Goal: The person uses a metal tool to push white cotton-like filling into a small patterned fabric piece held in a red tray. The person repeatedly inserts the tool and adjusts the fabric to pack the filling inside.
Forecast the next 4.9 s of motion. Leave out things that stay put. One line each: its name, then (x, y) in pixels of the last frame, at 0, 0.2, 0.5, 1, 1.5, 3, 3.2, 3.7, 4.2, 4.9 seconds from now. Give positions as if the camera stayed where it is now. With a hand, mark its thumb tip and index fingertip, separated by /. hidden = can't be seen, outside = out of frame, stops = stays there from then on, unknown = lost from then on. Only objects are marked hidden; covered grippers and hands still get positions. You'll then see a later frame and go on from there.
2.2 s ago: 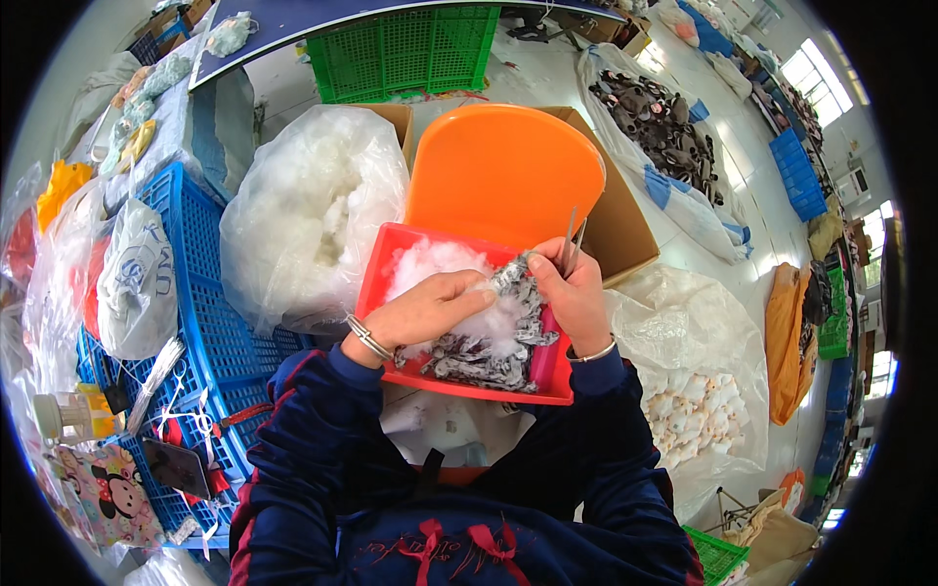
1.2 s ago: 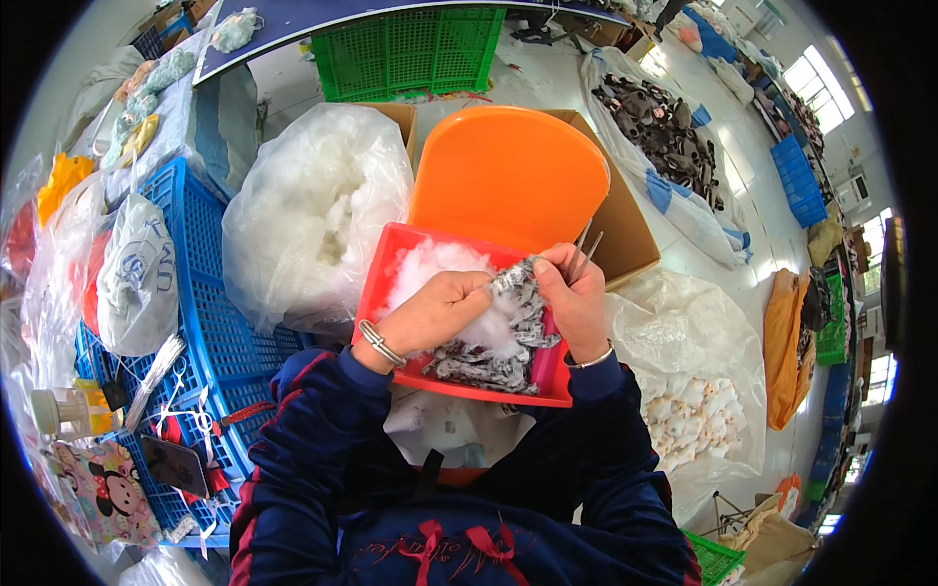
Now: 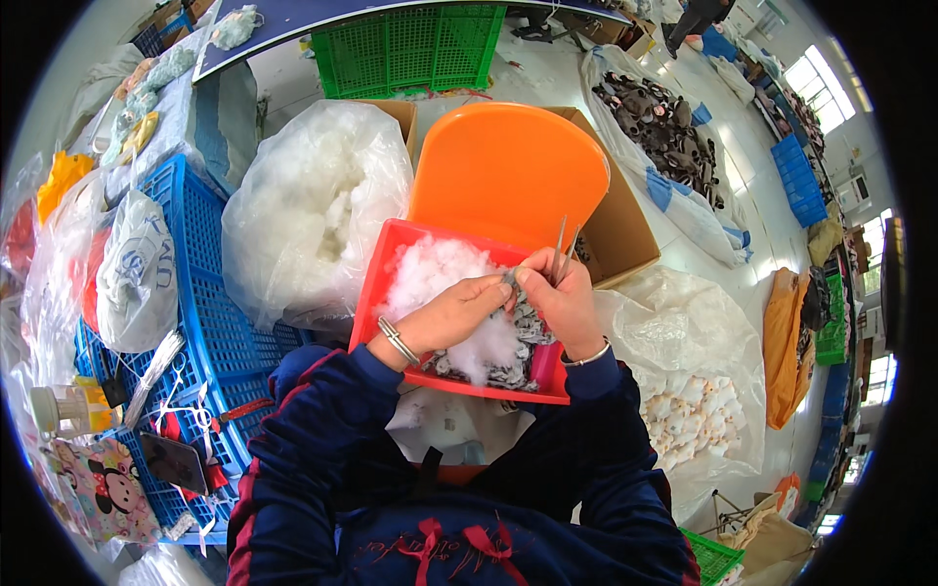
metal tweezers: (563, 252) (619, 229) (585, 237) (548, 244) (529, 271) (681, 226) (568, 248) (567, 254) (598, 236) (534, 252)
grey patterned fabric piece: (511, 284) (535, 273) (525, 271) (480, 256) (447, 254) (624, 217) hidden hidden hidden hidden
grey patterned fabric piece: hidden hidden hidden hidden hidden (537, 283) (537, 283) (534, 286) (538, 265) (480, 234)
left hand: (509, 288)/(511, 314) (504, 308)/(499, 328) (504, 308)/(494, 307) (501, 291)/(498, 291) (467, 255)/(459, 263) (418, 206)/(420, 220) (430, 216)/(433, 229) (466, 246)/(463, 260) (501, 294)/(512, 296) (485, 253)/(508, 257)
right hand: (523, 272)/(523, 278) (569, 241)/(566, 253) (545, 252)/(543, 255) (509, 266)/(500, 256) (500, 285)/(494, 286) (653, 222)/(660, 224) (559, 265)/(568, 271) (560, 271)/(570, 278) (576, 242)/(568, 260) (508, 277)/(507, 287)

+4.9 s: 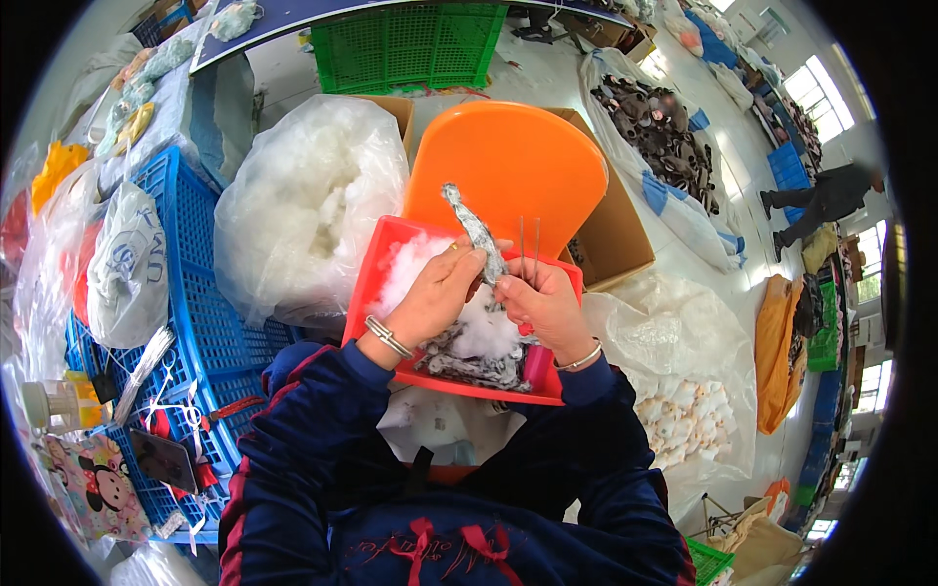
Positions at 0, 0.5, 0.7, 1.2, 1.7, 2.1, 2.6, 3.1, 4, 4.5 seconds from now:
metal tweezers: (529, 253) (534, 247) (519, 254) (536, 253) (553, 246) (547, 241) (535, 249) (497, 281) (497, 274) (499, 273)
grey patterned fabric piece: (476, 234) (456, 233) (449, 249) (459, 245) (502, 273) (467, 252) (476, 259) (461, 246) (446, 218) (449, 216)
left hand: (480, 253)/(503, 258) (477, 262)/(490, 272) (476, 270)/(499, 263) (481, 263)/(489, 277) (463, 271)/(466, 231) (483, 272)/(478, 289) (438, 217)/(436, 212) (481, 275)/(486, 290) (468, 252)/(472, 267) (465, 257)/(458, 273)
right hand: (503, 278)/(502, 288) (509, 273)/(500, 278) (506, 274)/(493, 280) (502, 279)/(501, 282) (526, 272)/(526, 274) (538, 251)/(517, 267) (512, 277)/(510, 278) (493, 293)/(494, 277) (518, 291)/(518, 290) (520, 291)/(523, 291)

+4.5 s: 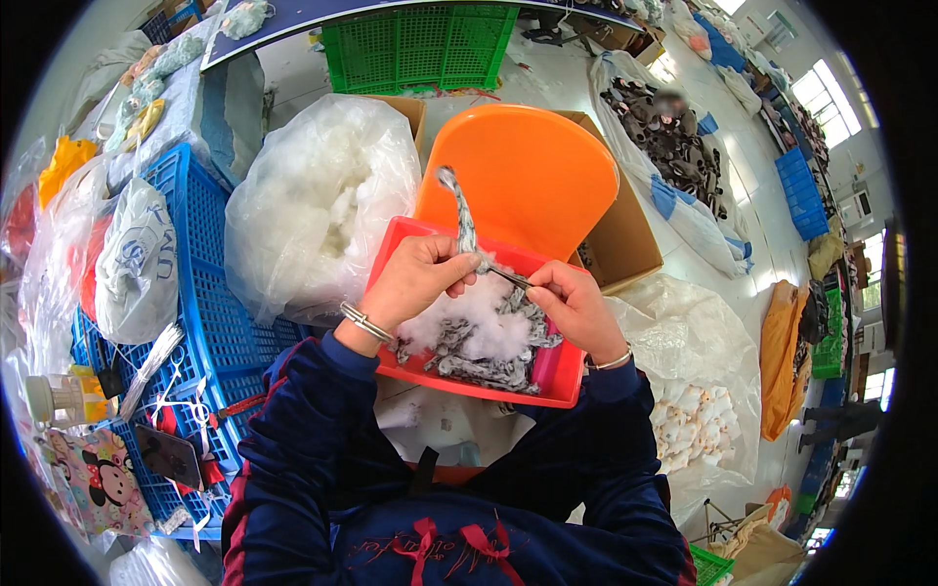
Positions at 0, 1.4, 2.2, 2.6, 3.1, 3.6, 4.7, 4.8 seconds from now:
grey patterned fabric piece: (463, 218) (461, 242) (454, 224) (451, 225) (457, 233) (397, 195) (477, 244) (477, 244)
left hand: (478, 259)/(469, 275) (478, 265)/(463, 280) (480, 250)/(473, 275) (486, 256)/(481, 274) (487, 255)/(479, 278) (426, 209)/(432, 215) (490, 284)/(494, 284) (490, 285)/(496, 284)
right hand: (531, 294)/(533, 293) (529, 295)/(532, 295) (512, 286)/(515, 286) (504, 281)/(507, 283) (508, 282)/(509, 283) (482, 341)/(483, 322) (535, 293)/(537, 287) (534, 293)/(535, 287)

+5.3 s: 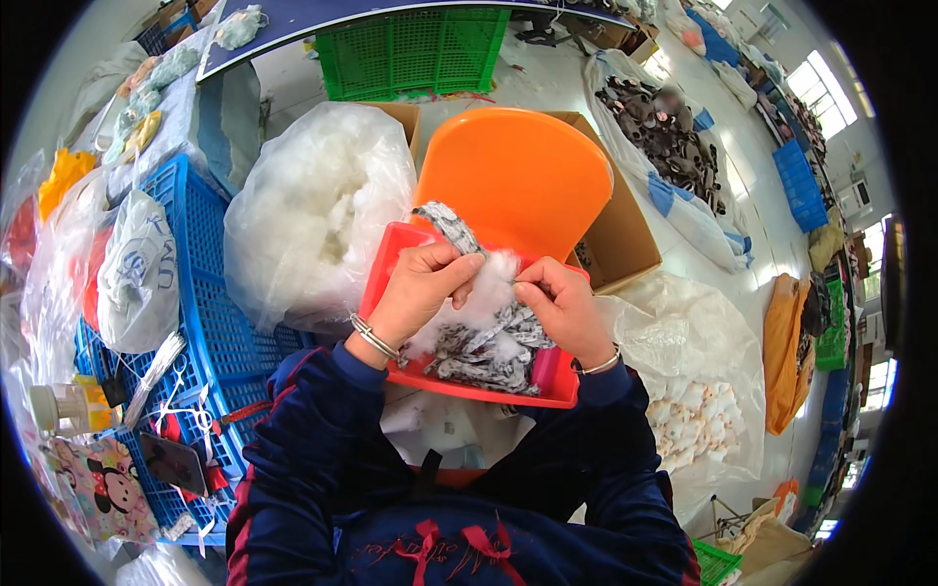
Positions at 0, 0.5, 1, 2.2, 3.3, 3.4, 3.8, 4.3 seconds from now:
metal tweezers: (519, 281) (518, 277) (518, 272) hidden (512, 264) (516, 259) (607, 234) (625, 244)
grey patterned fabric piece: (451, 227) (450, 238) (428, 228) (475, 256) (504, 298) (503, 298) (549, 279) (558, 279)
left hand: (475, 261)/(470, 284) (485, 268)/(485, 292) (463, 240)/(461, 271) (470, 250)/(471, 259) (501, 299)/(502, 317) (501, 293)/(506, 313) (487, 292)/(493, 313) (501, 286)/(509, 299)
right hand: (520, 290)/(524, 288) (509, 290)/(508, 287) (527, 286)/(532, 271) (509, 285)/(512, 281) (504, 291)/(499, 286) (505, 285)/(501, 284) (581, 256)/(577, 260) (597, 251)/(595, 253)

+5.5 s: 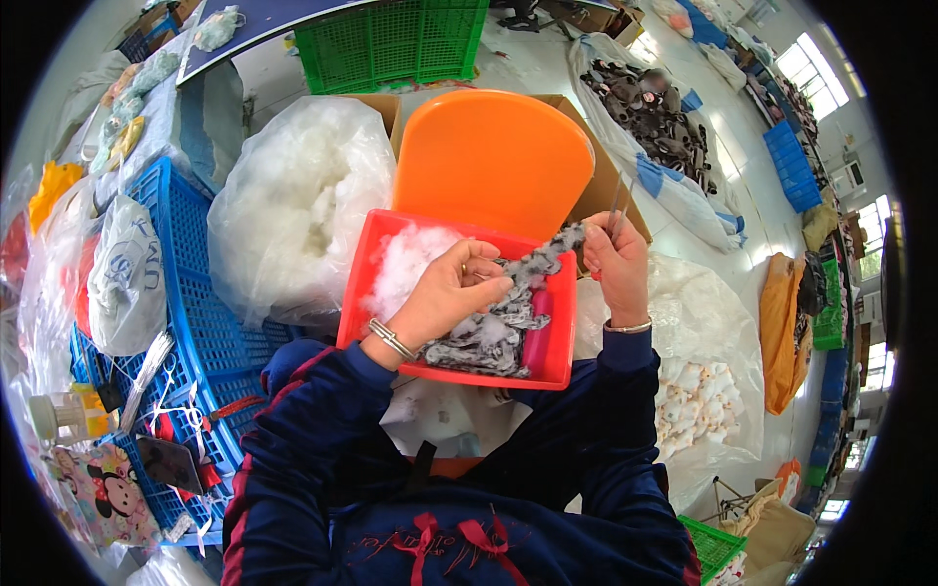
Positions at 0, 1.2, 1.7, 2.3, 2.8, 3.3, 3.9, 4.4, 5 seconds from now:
metal tweezers: (617, 214) (505, 251) (511, 235) (492, 230) (485, 252) (487, 256) (481, 258) (479, 253) (477, 260)
grey patterned fabric piece: hidden (473, 288) (467, 264) (458, 224) (426, 206) (429, 200) (438, 216) (424, 198) (442, 214)
left hand: (501, 275)/(497, 276) (457, 297)/(459, 288) (447, 250)/(451, 246) (475, 255)/(478, 266) (447, 234)/(456, 232) (447, 232)/(459, 230) (455, 241)/(459, 259) (444, 227)/(448, 243) (464, 245)/(465, 259)
right hand: (589, 227)/(586, 228) (496, 282)/(494, 283) (497, 269)/(493, 273) (501, 254)/(501, 258) (507, 269)/(509, 268) (510, 270)/(516, 271) (498, 275)/(503, 276) (496, 271)/(501, 269) (482, 274)/(487, 276)

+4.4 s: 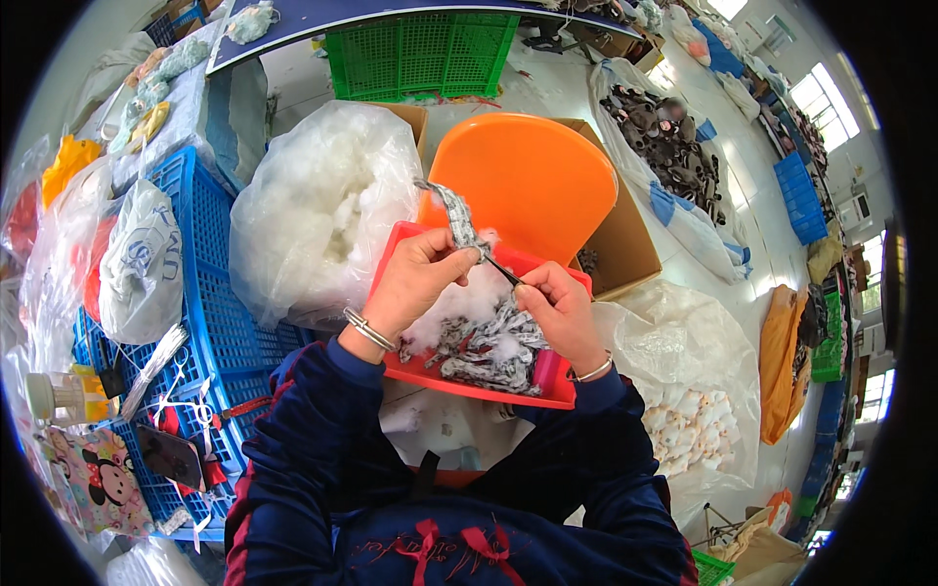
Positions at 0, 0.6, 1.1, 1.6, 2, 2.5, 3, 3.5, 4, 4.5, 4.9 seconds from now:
metal tweezers: (504, 272) (502, 280) (494, 272) (498, 272) (534, 340) (503, 287) (472, 274) (497, 266) (527, 255) (509, 278) (507, 272)
grey patterned fabric piece: (457, 215) (473, 233) (464, 214) (446, 226) (376, 191) (388, 194) (419, 242) (462, 239) (420, 205) (461, 234) (440, 210)
clump of white cotton filling: (466, 299) (466, 299) (466, 299) (466, 299) (466, 299) (466, 299) (436, 301) (465, 310) (484, 301) (488, 318) (487, 307)
left hand: (475, 246)/(477, 262) (493, 264)/(492, 277) (483, 247)/(479, 272) (487, 251)/(478, 273) (417, 201)/(423, 211) (426, 204)/(436, 220) (441, 272)/(425, 285) (479, 275)/(477, 292) (440, 242)/(443, 263) (475, 279)/(473, 297) (463, 226)/(474, 250)
right hand: (519, 291)/(524, 290) (506, 293)/(510, 295) (502, 290)/(507, 293) (508, 288)/(511, 288) (555, 346)/(561, 338) (518, 302)/(527, 295) (474, 297)/(475, 275) (487, 303)/(496, 250) (538, 277)/(533, 272) (521, 290)/(523, 289) (519, 284)/(524, 284)

